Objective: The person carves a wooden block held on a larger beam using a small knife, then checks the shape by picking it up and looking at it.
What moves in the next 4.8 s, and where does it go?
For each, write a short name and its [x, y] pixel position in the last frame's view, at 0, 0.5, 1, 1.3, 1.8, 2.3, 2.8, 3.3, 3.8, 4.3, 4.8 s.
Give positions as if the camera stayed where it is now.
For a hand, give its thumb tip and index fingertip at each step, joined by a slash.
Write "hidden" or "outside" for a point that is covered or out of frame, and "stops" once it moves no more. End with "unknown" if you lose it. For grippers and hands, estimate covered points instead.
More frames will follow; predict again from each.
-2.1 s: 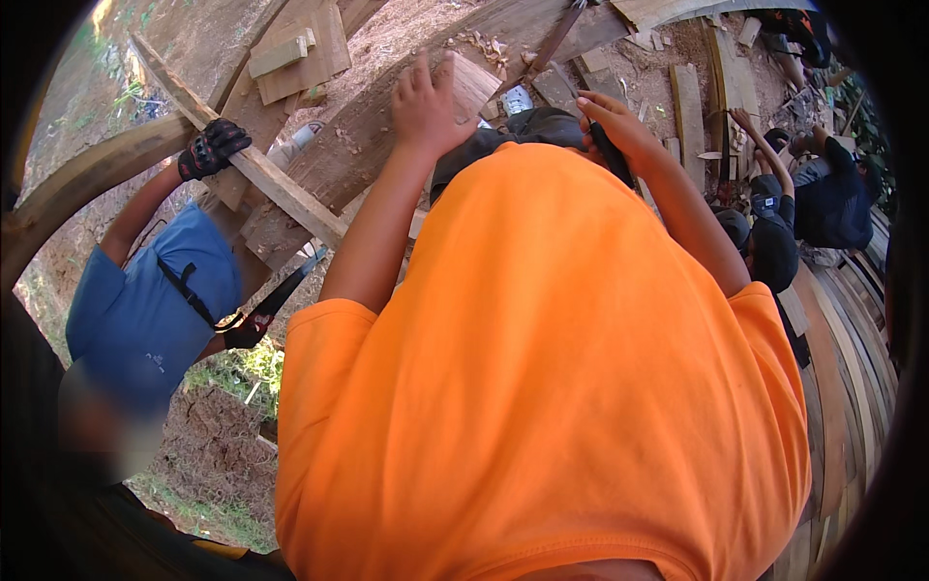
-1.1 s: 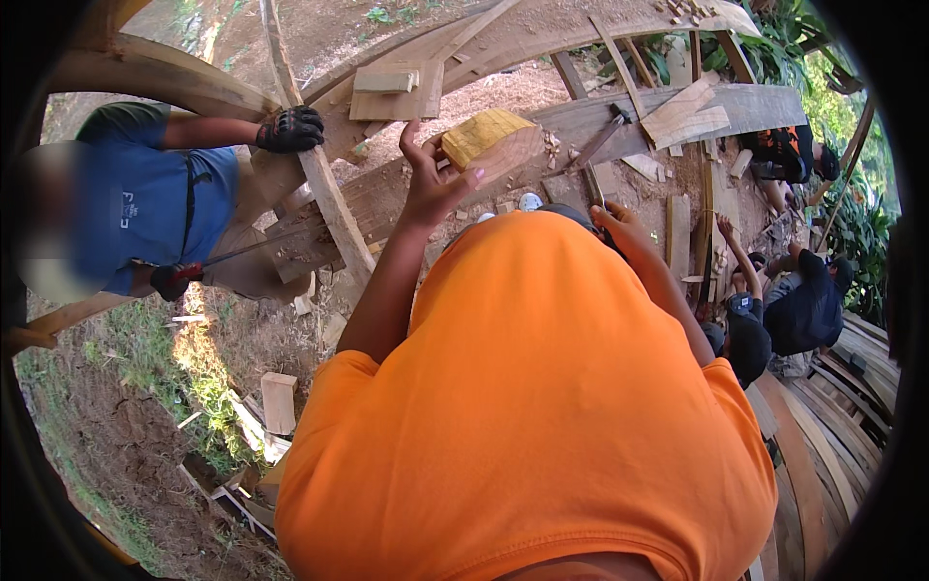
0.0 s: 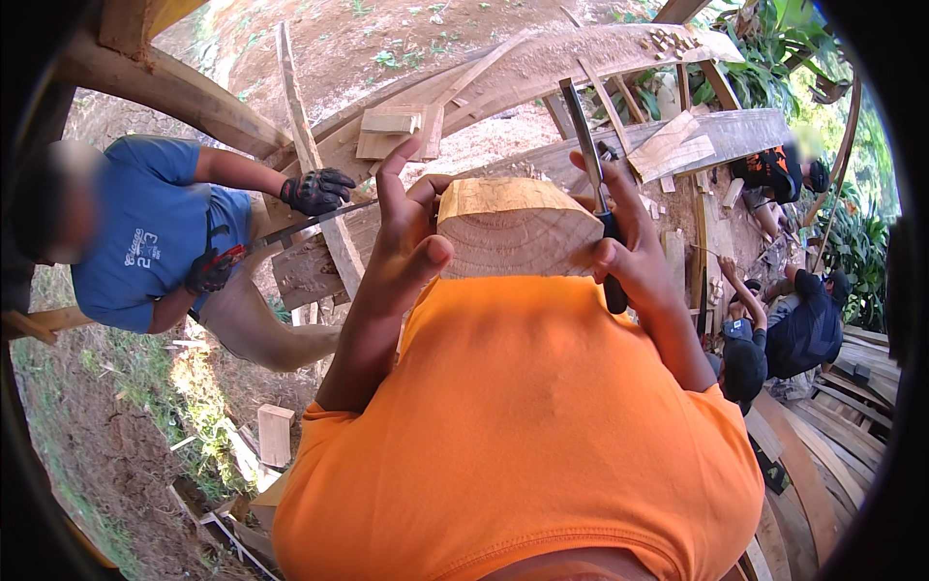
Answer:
carved wooden block: [517, 228] [508, 232] [509, 221] [522, 214] [539, 210] [516, 214] [496, 176] [527, 181] [487, 197] [494, 198] [500, 195]
dark-handled chisel knife: [599, 200] [598, 203] [600, 190] [612, 180] [616, 176] [594, 177] [594, 177] [614, 185] [620, 220] [632, 216] [630, 221]
left hand: [441, 242]/[413, 139] [428, 248]/[412, 137] [445, 235]/[412, 133] [463, 229]/[428, 124] [484, 226]/[432, 114] [469, 249]/[402, 118] [511, 254]/[398, 120] [540, 224]/[461, 111] [486, 243]/[459, 192] [497, 238]/[459, 202] [480, 216]/[504, 171]
right hand: [593, 253]/[585, 163] [583, 265]/[580, 163] [575, 254]/[579, 152] [585, 253]/[591, 148] [609, 239]/[594, 143] [598, 237]/[574, 140] [573, 192]/[574, 150] [595, 186]/[595, 159] [607, 211]/[603, 203] [622, 212]/[614, 206] [625, 224]/[620, 206]

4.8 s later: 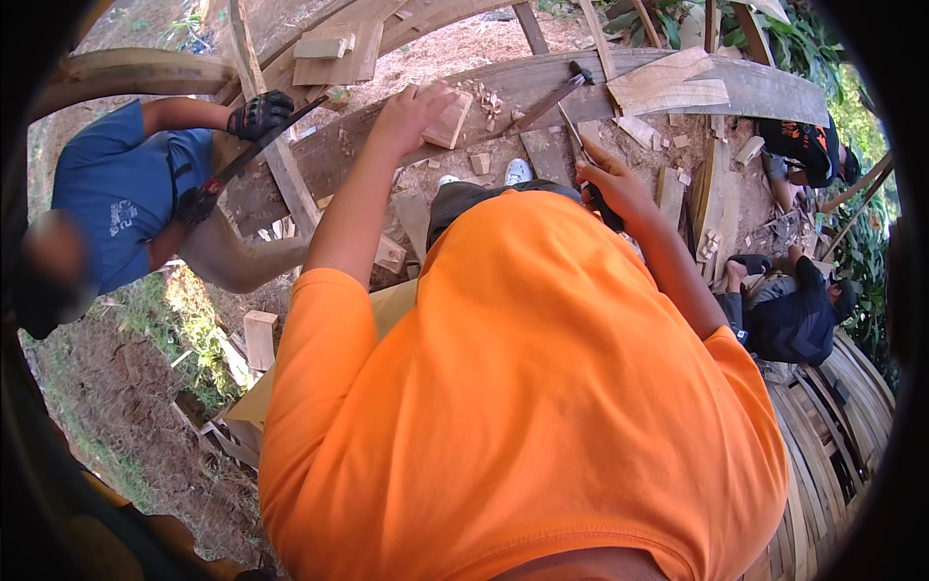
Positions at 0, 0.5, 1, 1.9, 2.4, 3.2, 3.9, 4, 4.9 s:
dark-handled chisel knife: [589, 163] [576, 152] [496, 125] [482, 137] [462, 86] [478, 125] [485, 130] stops
left hand: [424, 137]/[451, 91] [448, 140]/[399, 102] [464, 138]/[411, 117] [464, 120]/[430, 135] [463, 116]/[426, 132] [463, 122]/[428, 139] [462, 124]/[435, 148] [462, 125]/[435, 148] [463, 123]/[433, 140]
right hand: [579, 166]/[584, 142] [570, 163]/[567, 135] [505, 135]/[488, 117] [480, 150]/[475, 122] [455, 94]/[453, 74] [467, 122]/[464, 109] [485, 135]/[481, 123] [485, 135]/[481, 123] [477, 128]/[472, 117]

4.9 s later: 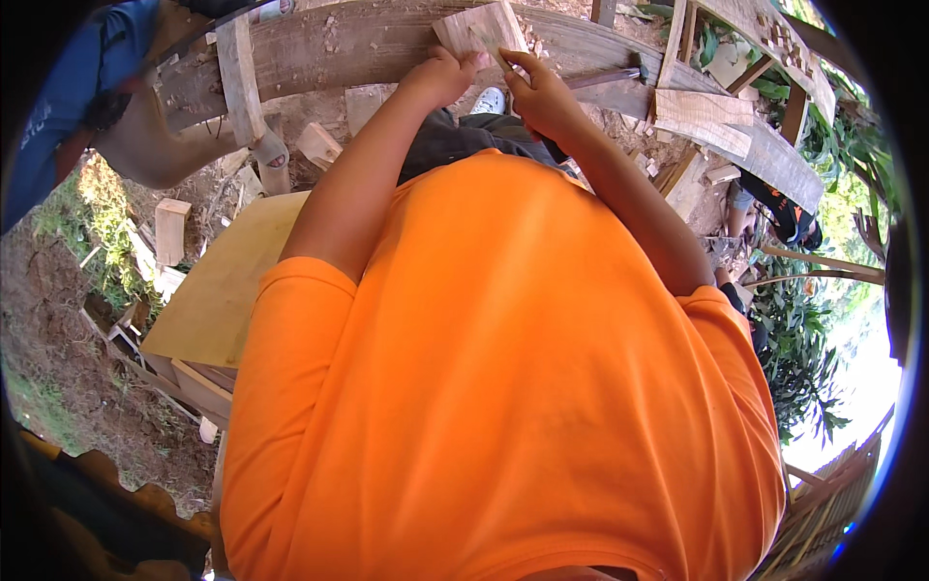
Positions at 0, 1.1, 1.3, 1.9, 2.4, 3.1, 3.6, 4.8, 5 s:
carved wooden block: [480, 35] [486, 29] [487, 32] [490, 28] [484, 35] [453, 54] [463, 33] [447, 49] [446, 51]
dark-handled chisel knife: [515, 80] [519, 77] [515, 75] [505, 74] [520, 99] [522, 96] [576, 124] [552, 22] [549, 18]
left hand: [481, 55]/[431, 56] [487, 51]/[439, 49] [490, 54]/[441, 52] [492, 55]/[443, 47] [465, 70]/[445, 6] [430, 66]/[423, 27] [438, 17]/[442, 2] [428, 0]/[421, 15] [429, 1]/[420, 16]
right hand: [508, 76]/[502, 57] [509, 67]/[506, 50] [505, 68]/[504, 51] [489, 68]/[496, 47] [514, 131]/[525, 92] [522, 122]/[534, 90] [599, 132]/[617, 111] outside/[533, 15] outside/[532, 15]

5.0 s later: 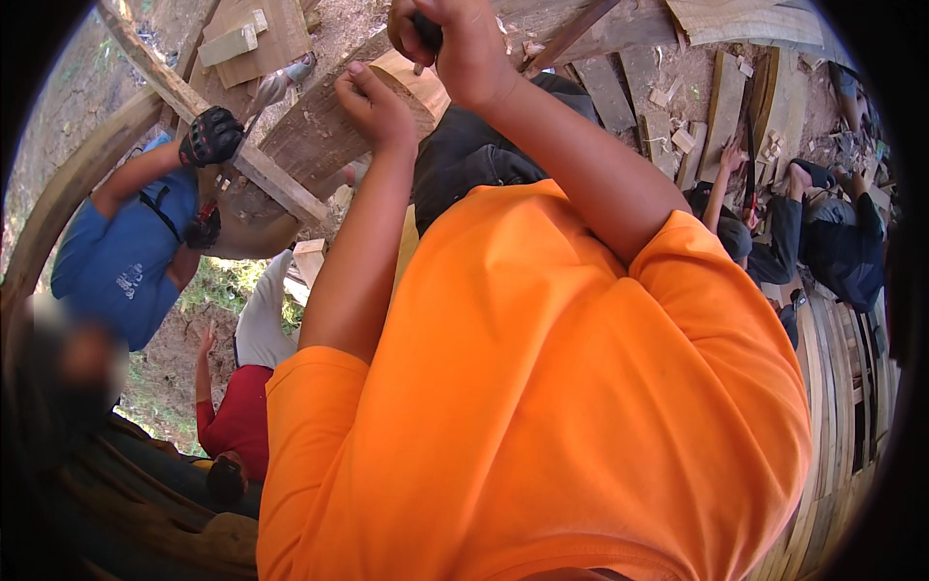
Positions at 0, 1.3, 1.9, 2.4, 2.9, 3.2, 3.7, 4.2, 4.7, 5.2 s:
dark-handled chisel knife: [425, 36] [411, 62] [412, 39] [418, 45] [438, 28] [422, 23] [433, 27] [445, 29] [430, 27] [424, 43]
left hand: [351, 63]/[366, 69] [361, 58]/[372, 66] [365, 58]/[375, 67] [369, 56]/[378, 66] [370, 57]/[377, 65] [372, 57]/[378, 66] [363, 60]/[372, 67] stops
right hand: outside/[414, 40] [404, 25]/[411, 65] outside/[400, 44] outside/[418, 42] outside/[434, 21] outside/[417, 20] outside/[425, 24] outside/[431, 34] outside/[416, 20] outside/[419, 35]

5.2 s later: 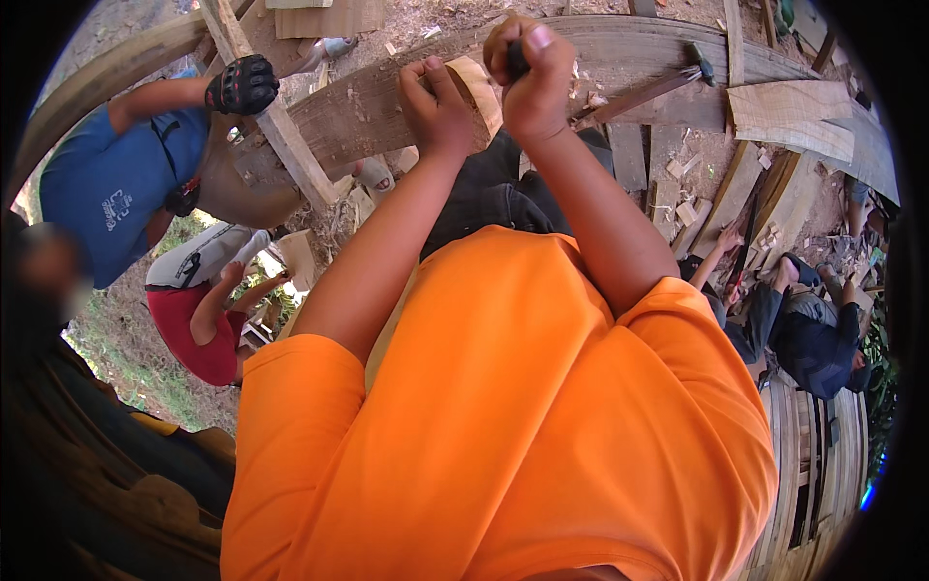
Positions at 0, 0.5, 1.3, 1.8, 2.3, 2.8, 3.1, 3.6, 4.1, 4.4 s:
carved wooden block: [473, 99] [475, 96] [474, 96] [473, 98] [454, 98] [466, 107] [445, 100] [461, 119] [488, 115] [492, 101]
dark-handled chisel knife: [514, 61] [531, 43] [519, 53] [547, 56] [569, 84] [583, 104] [578, 136] [578, 175] [561, 196] [528, 151]
left hand: [432, 57]/[435, 66] [434, 59]/[437, 67] [434, 58]/[437, 67] [431, 56]/[435, 67] [420, 55]/[427, 63] [436, 55]/[423, 63] [394, 85]/[410, 80] [466, 150]/[454, 97] [488, 152]/[478, 120] [495, 150]/[513, 145]
right hand: [549, 22]/[507, 51] [575, 11]/[513, 43] [541, 20]/[502, 59] [609, 29]/[540, 57] [509, 42]/[483, 70] [654, 108]/[614, 91] [634, 172]/[606, 156] [597, 202]/[584, 190] [541, 212]/[561, 187] [521, 189]/[535, 173]

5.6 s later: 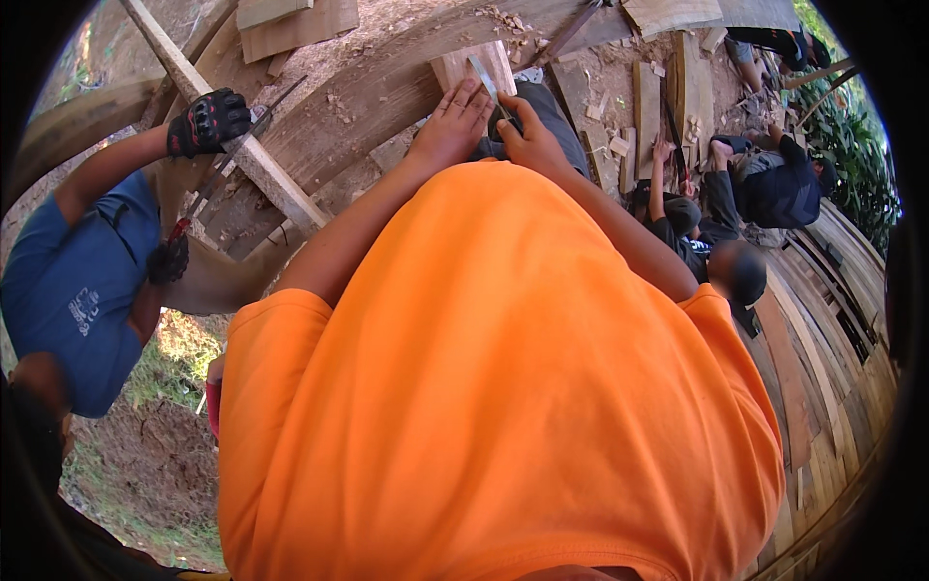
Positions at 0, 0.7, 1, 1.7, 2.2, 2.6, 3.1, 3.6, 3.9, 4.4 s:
dark-handled chisel knife: [496, 100] [501, 106] [499, 105] [491, 38] [503, 98] [503, 102] [499, 33] [506, 99] [504, 100] [499, 53]
right hand: [499, 123]/[502, 98] [500, 127]/[506, 102] [497, 126]/[504, 103] [482, 57]/[489, 36] [504, 119]/[507, 96] [500, 124]/[507, 101] [484, 44]/[487, 28] [509, 114]/[506, 95] [505, 115]/[505, 96] [488, 65]/[490, 48]

